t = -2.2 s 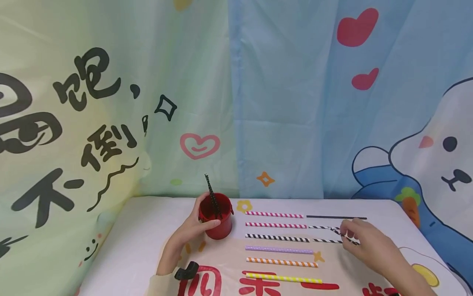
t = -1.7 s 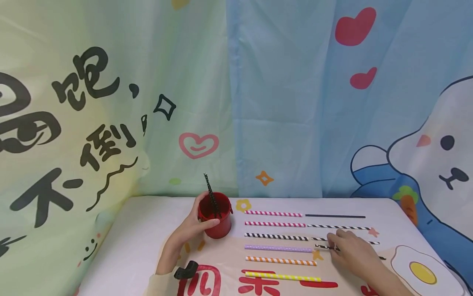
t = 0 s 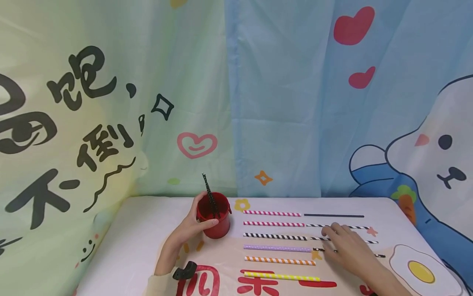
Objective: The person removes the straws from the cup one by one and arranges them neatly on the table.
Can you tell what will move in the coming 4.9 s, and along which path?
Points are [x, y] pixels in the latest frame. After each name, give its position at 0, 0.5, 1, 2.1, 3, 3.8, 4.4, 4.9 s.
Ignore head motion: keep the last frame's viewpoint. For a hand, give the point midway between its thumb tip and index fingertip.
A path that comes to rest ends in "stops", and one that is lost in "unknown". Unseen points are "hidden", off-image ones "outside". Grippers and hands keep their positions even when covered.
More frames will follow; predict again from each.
black finely patterned straw: [210, 196] [210, 196] [210, 196] [210, 196] [210, 196] [212, 196] [217, 195] [219, 189]
right hand: [325, 239] [316, 231] [294, 222] [238, 198] [217, 193] [218, 192] [222, 191] [225, 187]

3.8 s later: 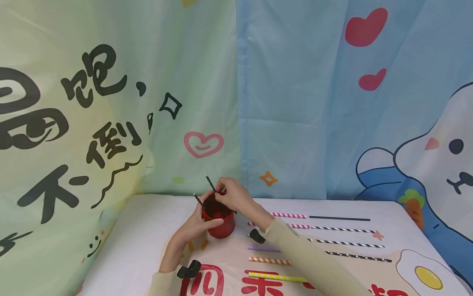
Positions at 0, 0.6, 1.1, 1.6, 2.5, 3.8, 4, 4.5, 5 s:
black finely patterned straw: [217, 196] [223, 195] [226, 189] [235, 183] [284, 212] [323, 249] [333, 249] [356, 264] [361, 271]
right hand: [223, 192] [228, 191] [231, 186] [242, 183] [273, 211] [313, 245] [321, 246] [340, 259] [347, 267]

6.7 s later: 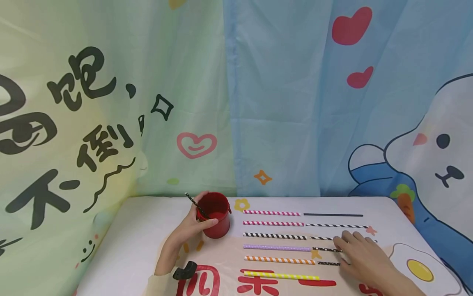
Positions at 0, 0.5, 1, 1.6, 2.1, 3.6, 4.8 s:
black straw with white pattern: [200, 209] [200, 209] [200, 209] [200, 209] [200, 209] [203, 209] [203, 197]
right hand: [338, 252] [319, 229] [293, 212] [257, 205] [228, 203] [206, 208] [211, 197]

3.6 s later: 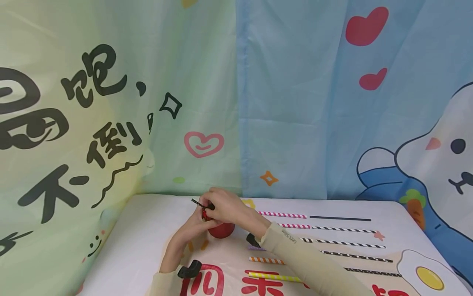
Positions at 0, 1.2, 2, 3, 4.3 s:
black straw with white pattern: [208, 209] [210, 197] [264, 208] [340, 236] [370, 288]
right hand: [212, 207] [218, 196] [263, 208] [328, 235] [360, 284]

